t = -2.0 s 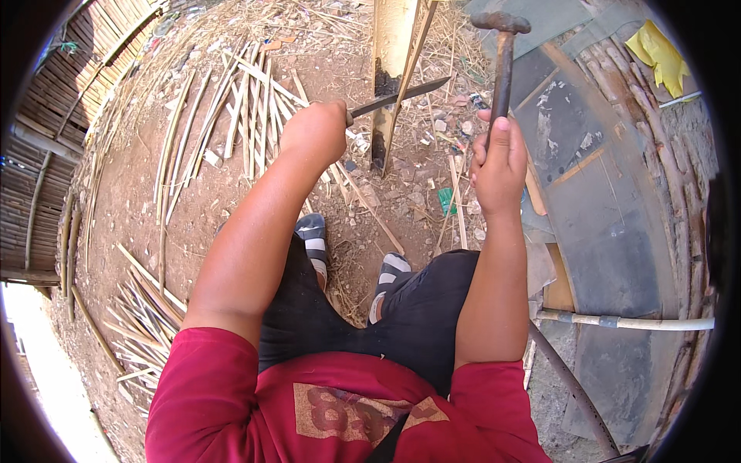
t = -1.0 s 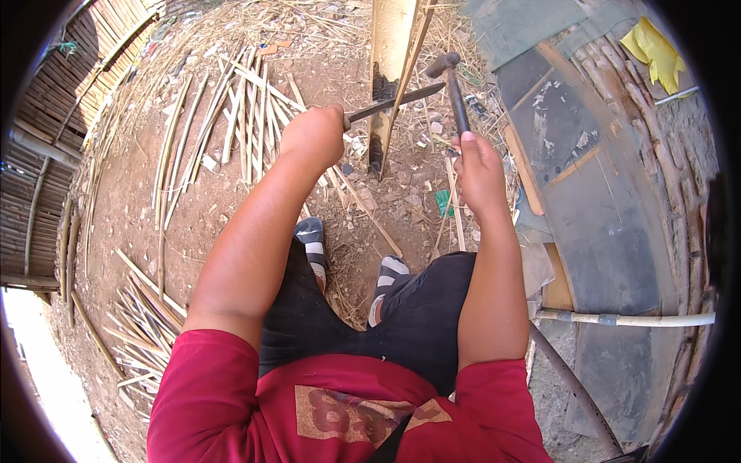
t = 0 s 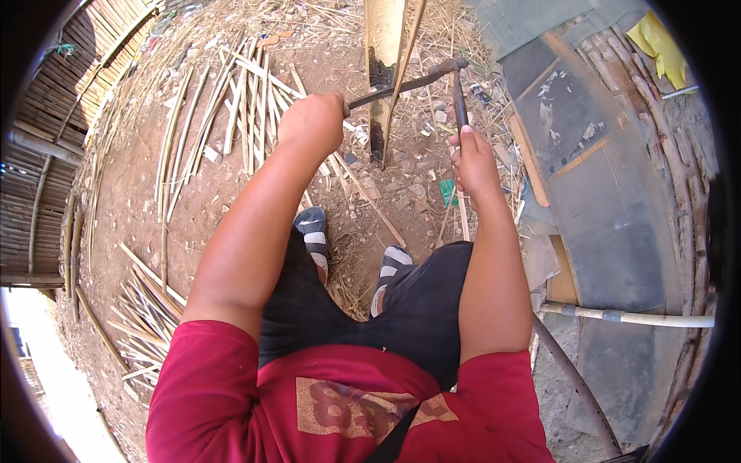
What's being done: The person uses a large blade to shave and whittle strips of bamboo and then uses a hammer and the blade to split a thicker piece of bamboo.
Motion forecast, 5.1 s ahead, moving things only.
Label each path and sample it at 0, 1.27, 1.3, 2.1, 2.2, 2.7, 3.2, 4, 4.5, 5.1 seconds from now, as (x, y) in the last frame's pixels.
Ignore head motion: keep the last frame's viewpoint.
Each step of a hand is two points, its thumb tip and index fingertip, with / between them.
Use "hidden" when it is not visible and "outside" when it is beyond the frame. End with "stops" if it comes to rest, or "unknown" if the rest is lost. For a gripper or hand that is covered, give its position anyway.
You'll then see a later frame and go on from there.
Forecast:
machete with wooden handle: (386, 93) (383, 96) (385, 96) (380, 99) (380, 101) (370, 99) (376, 102) (376, 109) (375, 112) (371, 118)
hammer: (459, 94) (485, 67) (495, 62) (470, 71) (437, 101) (433, 92) (449, 73) (461, 74) (441, 77) (422, 108)
thick half-split bamboo piece: (381, 64) (382, 69) (383, 71) (373, 69) (374, 67) (358, 61) (368, 66) (369, 66) (368, 67) (361, 62)
thin bamboo strip: (403, 67) (406, 72) (406, 74) (399, 73) (400, 69) (380, 65) (390, 70) (389, 72) (389, 70) (379, 66)
left hand: (329, 123)/(332, 116) (331, 127)/(332, 120) (331, 127)/(332, 120) (328, 130)/(331, 125) (327, 130)/(330, 125) (320, 132)/(323, 125) (326, 133)/(330, 126) (327, 136)/(330, 130) stops
right hand: (472, 120)/(455, 134) (478, 114)/(458, 125) (477, 116)/(457, 127) (463, 120)/(443, 135) (450, 129)/(435, 146) (446, 125)/(434, 141) (455, 115)/(438, 133) (458, 118)/(445, 133) (445, 123)/(432, 138) (435, 134)/(430, 150)

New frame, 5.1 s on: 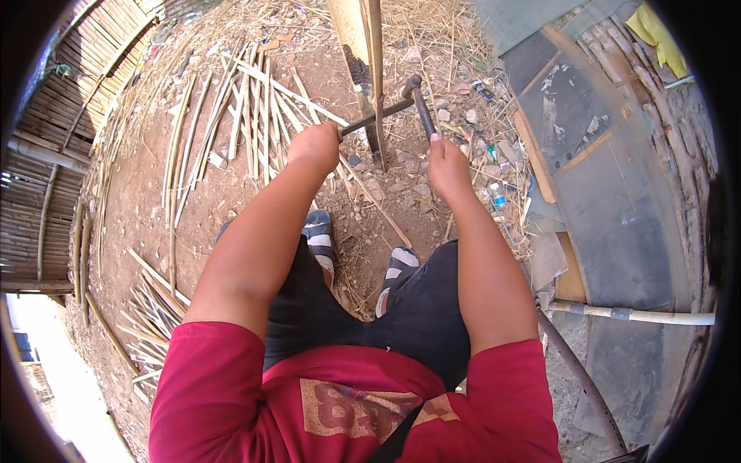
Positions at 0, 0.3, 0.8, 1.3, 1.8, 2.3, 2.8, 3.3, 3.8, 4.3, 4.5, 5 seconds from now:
machete with wooden handle: (372, 119) (372, 120) (371, 127) (374, 116) (377, 114) (378, 119) (373, 125) (370, 129) (372, 133) (379, 131) (380, 133) (380, 139)
hammer: (421, 108) (418, 113) (401, 125) (472, 57) (465, 67) (445, 90) (419, 119) (420, 113) (441, 93) (456, 94) (425, 127) (419, 137)
thick half-split bamboo piece: (359, 64) (360, 64) (362, 59) (365, 63) (369, 65) (370, 61) (363, 62) (345, 61) (354, 67) (370, 68) stops
thin bamboo strip: (377, 67) (379, 69) (386, 62) (384, 66) (388, 71) (391, 69) (383, 70) (364, 72) (375, 77) (390, 77) stops
left hand: (327, 144)/(330, 138) (326, 148)/(327, 141) (331, 150)/(332, 144) (329, 141)/(332, 136) (330, 139)/(331, 134) (330, 144)/(332, 138) (330, 146)/(331, 143) (327, 152)/(327, 149) (330, 156)/(330, 152) (338, 153)/(337, 150) stops
right hand: (435, 134)/(431, 150) (433, 138)/(432, 154) (418, 144)/(420, 160) (479, 101)/(461, 120) (465, 107)/(455, 124) (450, 124)/(445, 143) (441, 136)/(438, 153) (438, 138)/(435, 156) (455, 123)/(445, 143) (467, 131)/(452, 147) (447, 142)/(442, 156) (437, 152)/(434, 167)

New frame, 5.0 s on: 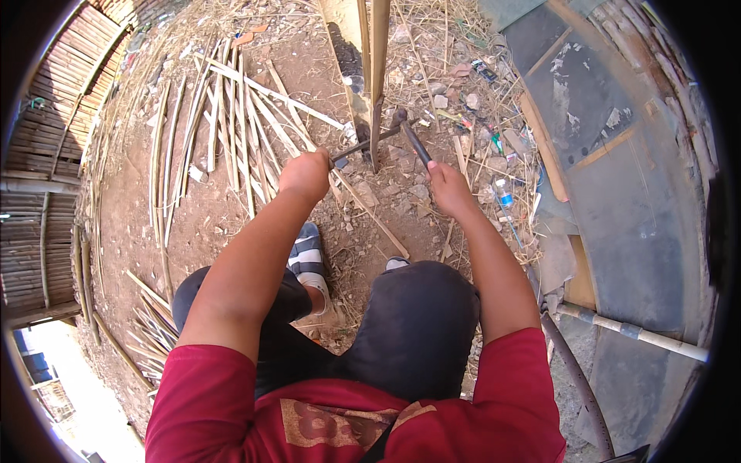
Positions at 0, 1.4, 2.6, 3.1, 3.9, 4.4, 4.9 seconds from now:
hammer: (412, 138) (448, 87) (446, 93) (450, 86) (424, 110) (450, 103) (448, 108)
thick half-split bamboo piece: (351, 60) (358, 70) (338, 78) (347, 79) (367, 83) (367, 87) (370, 89)
thin bamboo strip: (379, 67) (378, 80) (357, 86) (366, 88) (385, 92) stops
left hand: (317, 169)/(316, 165) (325, 163)/(325, 156) (317, 169)/(318, 163) (320, 169)/(322, 163) (330, 166)/(332, 160) stops
right hand: (434, 157)/(432, 173) (461, 125)/(449, 146) (459, 127)/(448, 146) (456, 124)/(443, 145) (436, 145)/(434, 161) (457, 139)/(446, 155) (440, 147)/(438, 160)

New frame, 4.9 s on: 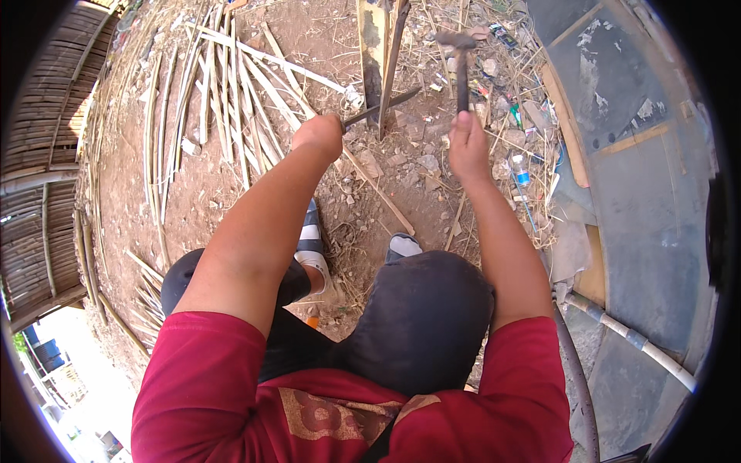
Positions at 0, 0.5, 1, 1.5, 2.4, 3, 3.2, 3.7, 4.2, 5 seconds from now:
hammer: (462, 72) (419, 112) (422, 109) (412, 104) (438, 89) (429, 112) (445, 100) (440, 119) (419, 101) (406, 116)
thick half-split bamboo piece: (372, 49) (363, 51) (359, 51) (362, 53) (376, 60) (389, 64) (388, 64) (382, 63) (384, 54) (389, 58)
thin bamboo strip: (393, 56) (383, 57) (380, 58) (381, 61) (393, 66) (404, 72) (407, 72) (404, 72) (411, 59) (418, 64)
left hand: (328, 139)/(331, 132) (326, 141)/(329, 133) (323, 139)/(327, 132) (326, 140)/(328, 135) (335, 142)/(337, 136) (340, 143)/(342, 137) (340, 141)/(342, 136) (339, 142)/(341, 137) (349, 145)/(344, 137) (338, 150)/(352, 142)
right hand: (452, 115)/(450, 130) (444, 123)/(444, 138) (438, 127)/(438, 144) (430, 128)/(428, 145) (445, 123)/(438, 140) (438, 140)/(435, 154) (453, 130)/(443, 147) (454, 145)/(447, 166) (428, 144)/(431, 158) (422, 145)/(427, 160)

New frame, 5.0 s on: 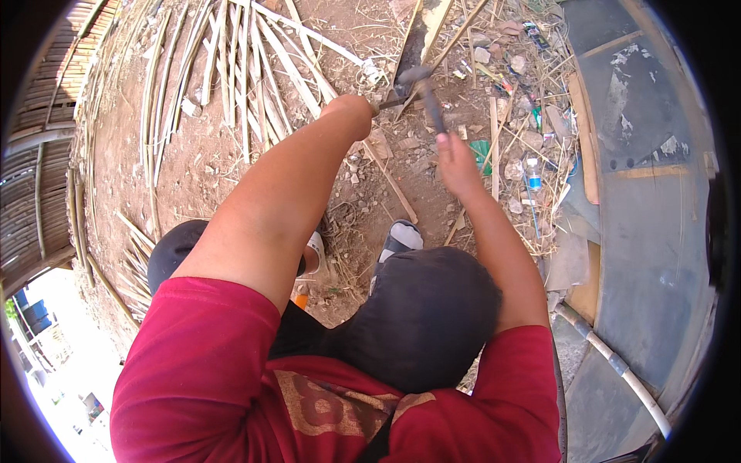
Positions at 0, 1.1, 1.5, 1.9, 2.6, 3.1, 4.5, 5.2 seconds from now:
machete with wooden handle: (394, 103) (389, 118) (388, 122) (388, 124) (390, 128) (385, 134) (330, 104) (256, 104)
hammer: (430, 101) (477, 97) (469, 91) (440, 125) (468, 101) (430, 133) hidden hidden
thick half-split bamboo piece: (419, 37) (405, 54) (406, 55) (414, 55) (423, 59) (429, 60) (464, 66) (462, 60)
thin bamboo strip: (449, 49) (428, 66) (427, 65) (433, 65) (446, 71) (456, 74) (444, 114) (444, 114)
left hand: (351, 126)/(366, 119) (340, 136)/(358, 131) (342, 141)/(358, 135) (348, 146)/(353, 142) (352, 153)/(351, 149) (351, 161)/(347, 157) (247, 136)/(252, 126) (196, 172)/(194, 165)
right hand: (442, 135)/(443, 150) (472, 134)/(459, 151) (471, 128)/(462, 146) (453, 149)/(452, 169) (465, 135)/(459, 155) (444, 151)/(445, 172) (447, 164)/(448, 148) (442, 149)/(419, 128)

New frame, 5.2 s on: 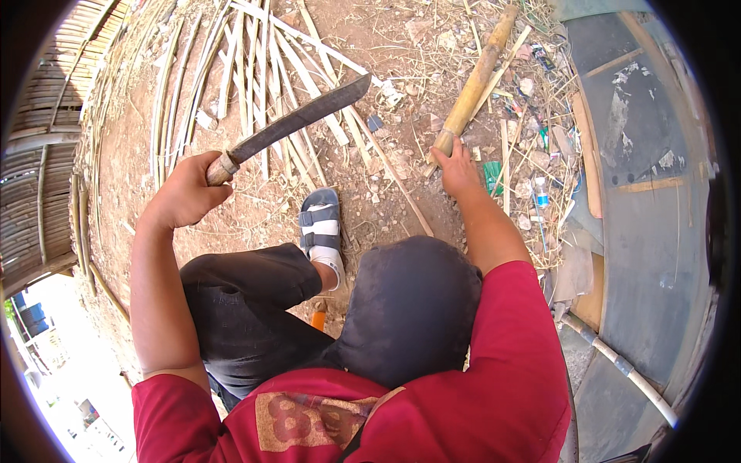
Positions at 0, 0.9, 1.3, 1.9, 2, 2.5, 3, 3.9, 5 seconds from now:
machete with wooden handle: (289, 123) (224, 65) hidden hidden hidden hidden hidden hidden hidden
hammer: hidden (474, 233) (474, 233) (474, 233) (474, 233) (474, 233) (474, 233) (470, 213) (567, 24)
thick half-split bamboo piece: (476, 83) outside outside outside outside outside outside outside outside
left hand: (227, 190)/(223, 181) (185, 167)/(182, 151) (85, 171)/(83, 146) (148, 211)/(135, 156) (151, 203)/(138, 153) (125, 194)/(113, 115) (98, 163)/(97, 86) (54, 137)/(53, 104) (38, 151)/(50, 75)
right hand: (456, 169)/(434, 149) outside unknown

